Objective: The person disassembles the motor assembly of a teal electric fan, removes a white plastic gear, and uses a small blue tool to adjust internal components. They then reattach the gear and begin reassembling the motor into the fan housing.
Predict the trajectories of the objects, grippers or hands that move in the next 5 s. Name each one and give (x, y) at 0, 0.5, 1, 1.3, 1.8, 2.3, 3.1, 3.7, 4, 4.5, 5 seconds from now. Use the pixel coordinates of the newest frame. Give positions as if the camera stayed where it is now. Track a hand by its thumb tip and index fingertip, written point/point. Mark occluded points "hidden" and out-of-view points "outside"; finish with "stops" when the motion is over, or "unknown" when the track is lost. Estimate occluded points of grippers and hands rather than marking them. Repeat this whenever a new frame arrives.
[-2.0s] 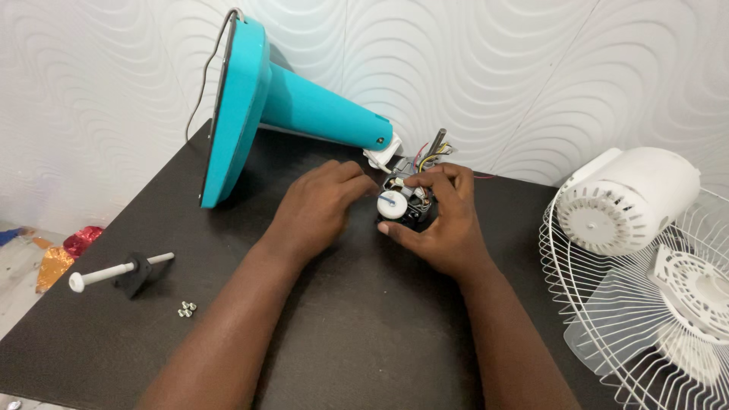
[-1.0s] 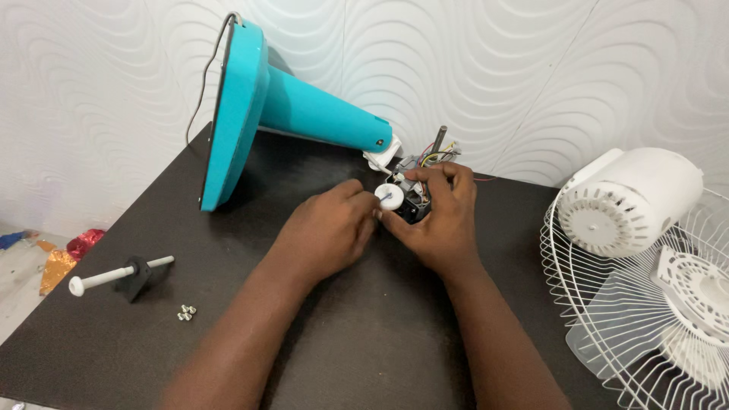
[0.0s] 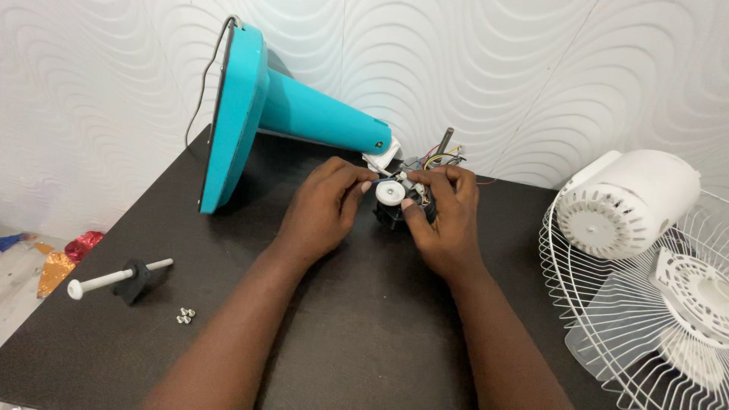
small blue screwdriver: (377, 180) (378, 189) (377, 192) (382, 192) (375, 181) (377, 187) (386, 187) (388, 197) (388, 196) (384, 192) (381, 193)
left hand: (361, 188)/(370, 176) (372, 194)/(375, 186) (373, 200)/(373, 191) (381, 200)/(377, 193) (371, 184)/(371, 176) (364, 182)/(373, 177) (376, 191)/(380, 185) (385, 205)/(381, 193) (385, 208)/(379, 201) (382, 205)/(376, 197) (377, 207)/(371, 198)
right hand: (403, 206)/(411, 177) (404, 208)/(413, 177) (391, 214)/(413, 177) (388, 217)/(411, 173) (385, 211)/(419, 178) (387, 215)/(416, 178) (384, 216)/(417, 177) (391, 213)/(415, 178) (389, 212)/(415, 178) stops

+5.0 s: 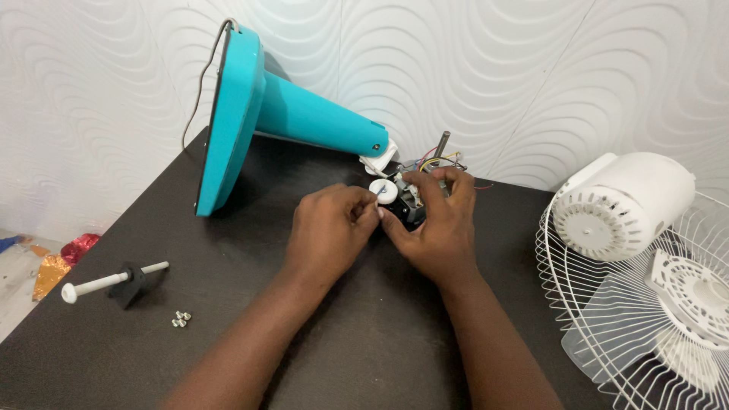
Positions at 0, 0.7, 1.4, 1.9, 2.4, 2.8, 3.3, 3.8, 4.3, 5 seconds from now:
fan motor assembly with white gear: (411, 196) (409, 200) (406, 210) (405, 213) (404, 211) (409, 208) (408, 210) (408, 209) (408, 209) (399, 208)
small blue screwdriver: (378, 195) (374, 192) (379, 183) (381, 185) (374, 180) (363, 178) (358, 179) (366, 175) (365, 165) (376, 171)
left hand: (374, 209)/(369, 200) (369, 204)/(367, 195) (377, 198)/(376, 195) (382, 199)/(381, 192) (369, 186)/(367, 184) (355, 174)/(351, 173) (346, 172)/(347, 172) (362, 173)/(360, 166) (360, 151)/(340, 125) (355, 145)/(367, 153)
right hand: (383, 217)/(409, 177) (418, 186)/(447, 155) (416, 188)/(433, 183) (411, 192)/(428, 190) (413, 190)/(430, 185) (429, 185)/(434, 181) (430, 188)/(430, 179) (430, 188)/(431, 180) (429, 188)/(431, 181) (379, 196)/(396, 170)

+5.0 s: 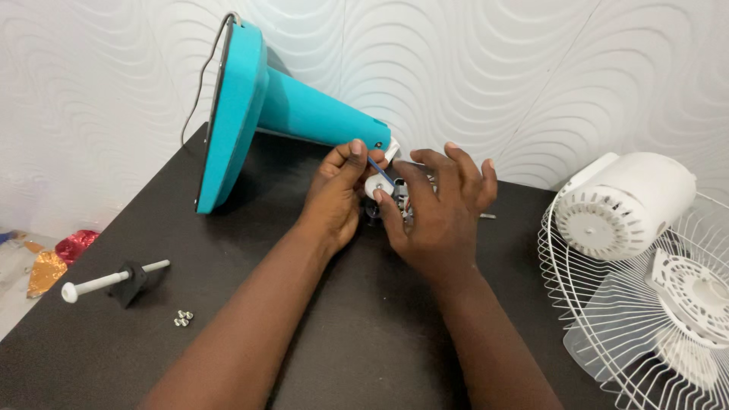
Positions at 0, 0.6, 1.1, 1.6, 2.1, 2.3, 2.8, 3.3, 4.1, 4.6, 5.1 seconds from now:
small blue screwdriver: (378, 169) (399, 157) (400, 177) (397, 178) (394, 183) (393, 184) (393, 183) (390, 183) (391, 183) (398, 185) (398, 184)
left hand: (357, 142)/(369, 150) (389, 169)/(391, 158) (410, 241)/(408, 183) (410, 243)/(408, 185) (412, 243)/(409, 190) (412, 243)/(410, 185) (412, 241)/(411, 190) (412, 240)/(412, 188) (413, 241)/(414, 194) stops
right hand: (382, 194)/(400, 168) (404, 156)/(413, 140) (399, 175)/(408, 151) (398, 175)/(405, 152) (396, 176)/(393, 165) (399, 174)/(394, 170) (398, 177)/(394, 173) (397, 175)/(389, 161) (398, 181)/(391, 162) (408, 172)/(399, 173) (406, 172)/(396, 177)

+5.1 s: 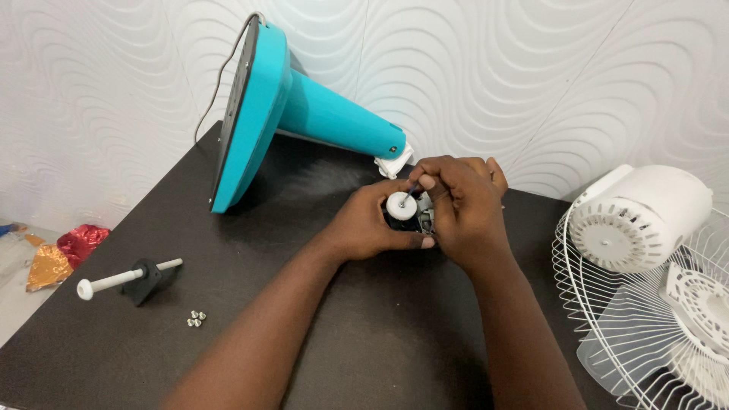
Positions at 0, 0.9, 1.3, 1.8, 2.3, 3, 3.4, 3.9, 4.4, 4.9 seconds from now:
fan motor assembly with white gear: (424, 214) (411, 217) (414, 215) (419, 215) (412, 214) (407, 217) (416, 215) (420, 213) stops
small blue screwdriver: (415, 188) (408, 188) (410, 185) (411, 188) (409, 186) (413, 166) (414, 186) stops
right hand: (423, 176)/(412, 181) (409, 176)/(411, 166) (410, 181)/(404, 168) (415, 178)/(405, 179) (414, 176)/(405, 171) (411, 177)/(412, 156) (418, 173)/(417, 150) (417, 174)/(411, 159) (420, 175)/(410, 164) (419, 175)/(413, 181)

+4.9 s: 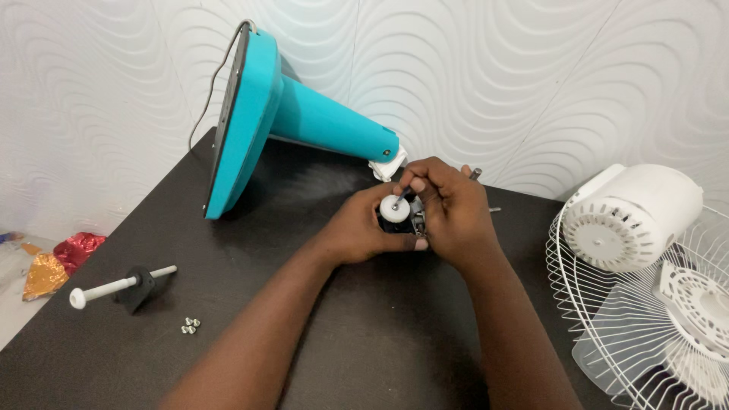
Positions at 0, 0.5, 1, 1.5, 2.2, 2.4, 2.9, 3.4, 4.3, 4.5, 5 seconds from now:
small blue screwdriver: (408, 190) (409, 191) (410, 185) (410, 177) (414, 174) (416, 174) (414, 183) (416, 176) (413, 178) (409, 176) (412, 186)
left hand: (421, 249)/(420, 205) (404, 201)/(409, 189) (404, 197)/(399, 192) (405, 194)/(390, 197) (402, 189)/(402, 194) (403, 196)/(405, 201) (406, 197)/(406, 198) (407, 197)/(406, 197) (403, 208)/(395, 206) (405, 203)/(387, 204) (401, 193)/(401, 199)
right hand: (411, 178)/(405, 184) (414, 179)/(407, 180) (417, 174)/(406, 166) (407, 178)/(413, 148) (406, 182)/(414, 151) (406, 180)/(415, 150) (411, 181)/(413, 154) (411, 180)/(414, 151) (412, 180)/(414, 159) (406, 181)/(408, 158) (409, 179)/(415, 165)

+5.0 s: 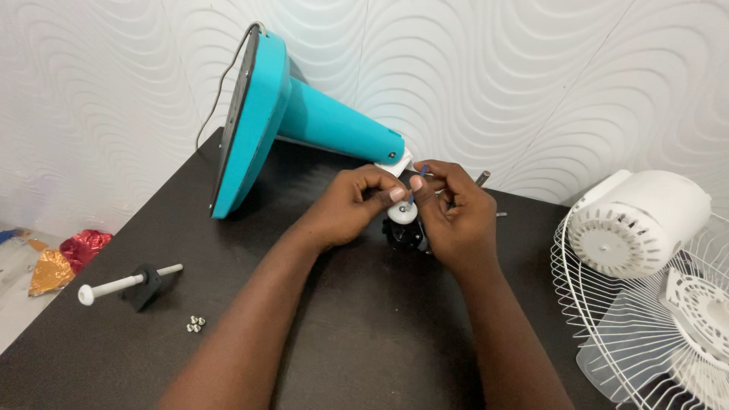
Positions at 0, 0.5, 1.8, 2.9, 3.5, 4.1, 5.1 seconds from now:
left hand: (404, 194)/(404, 200) (403, 193)/(406, 195) (406, 208)/(395, 212) (411, 205)/(402, 211) (408, 210)/(396, 208) (413, 199)/(389, 207) (410, 205)/(406, 207)

